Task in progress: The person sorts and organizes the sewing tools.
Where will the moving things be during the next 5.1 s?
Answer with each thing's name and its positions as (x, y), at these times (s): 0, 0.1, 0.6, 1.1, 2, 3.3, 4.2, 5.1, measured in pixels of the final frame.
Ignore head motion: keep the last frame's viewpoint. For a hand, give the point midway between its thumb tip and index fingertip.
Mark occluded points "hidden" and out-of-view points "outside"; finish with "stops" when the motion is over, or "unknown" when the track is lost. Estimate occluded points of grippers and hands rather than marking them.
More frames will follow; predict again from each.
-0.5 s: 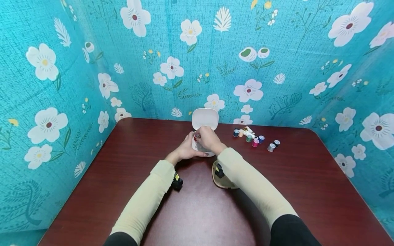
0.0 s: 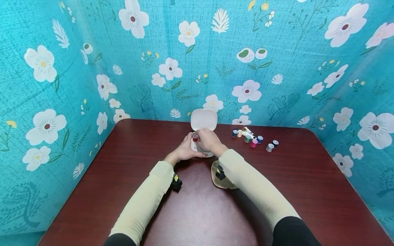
right hand: (200, 139) (200, 138) (203, 139) (206, 139) (215, 141) (227, 145) (241, 146) (256, 140)

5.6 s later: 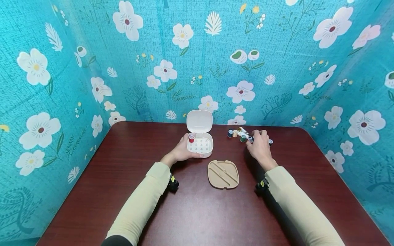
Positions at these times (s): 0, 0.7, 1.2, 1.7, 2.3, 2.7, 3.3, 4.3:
pink thread spool: (250, 141) (250, 141) (250, 141) (249, 141) (249, 141) (248, 141) (244, 144) (235, 140)
right hand: (254, 137) (256, 139) (255, 138) (255, 139) (253, 140) (252, 140) (248, 139) (240, 136)

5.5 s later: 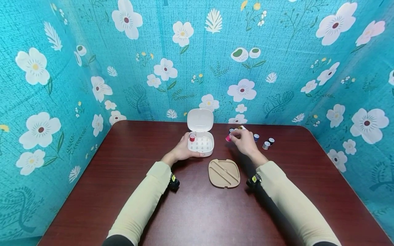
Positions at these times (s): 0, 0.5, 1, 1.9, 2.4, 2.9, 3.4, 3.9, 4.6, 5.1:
pink thread spool: (228, 138) (225, 138) (221, 139) (217, 139) (216, 140) (213, 138) (210, 137) (207, 136) (202, 136) (199, 137)
right hand: (234, 134) (230, 135) (226, 135) (221, 136) (220, 136) (218, 135) (214, 135) (210, 133) (205, 133) (202, 134)

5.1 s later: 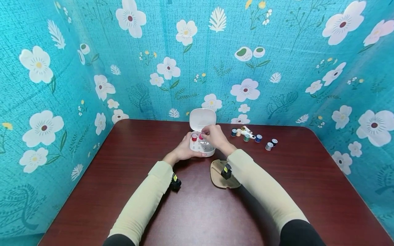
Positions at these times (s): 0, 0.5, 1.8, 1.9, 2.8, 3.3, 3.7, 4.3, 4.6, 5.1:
right hand: (204, 134) (203, 135) (202, 137) (201, 137) (203, 140) (206, 139) (207, 140) (211, 141) (213, 141) (218, 143)

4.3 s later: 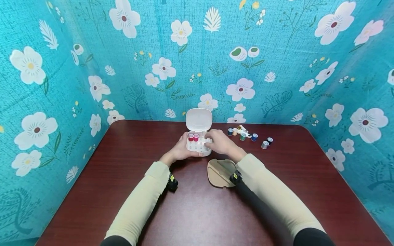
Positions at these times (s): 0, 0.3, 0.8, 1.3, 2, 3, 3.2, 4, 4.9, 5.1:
right hand: (208, 141) (209, 141) (214, 143) (221, 143) (235, 143) (248, 142) (249, 140) (247, 135) (245, 135) (243, 136)

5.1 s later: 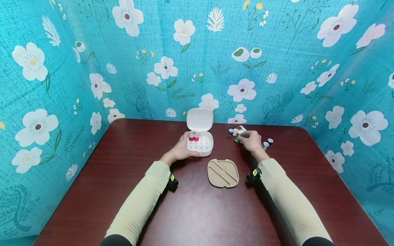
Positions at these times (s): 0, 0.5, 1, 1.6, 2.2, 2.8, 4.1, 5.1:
green thread spool: (238, 139) (233, 138) (227, 138) (220, 138) (217, 137) (212, 135) (205, 136) (203, 137)
right hand: (243, 136) (238, 135) (232, 136) (226, 135) (221, 134) (216, 133) (208, 134) (205, 136)

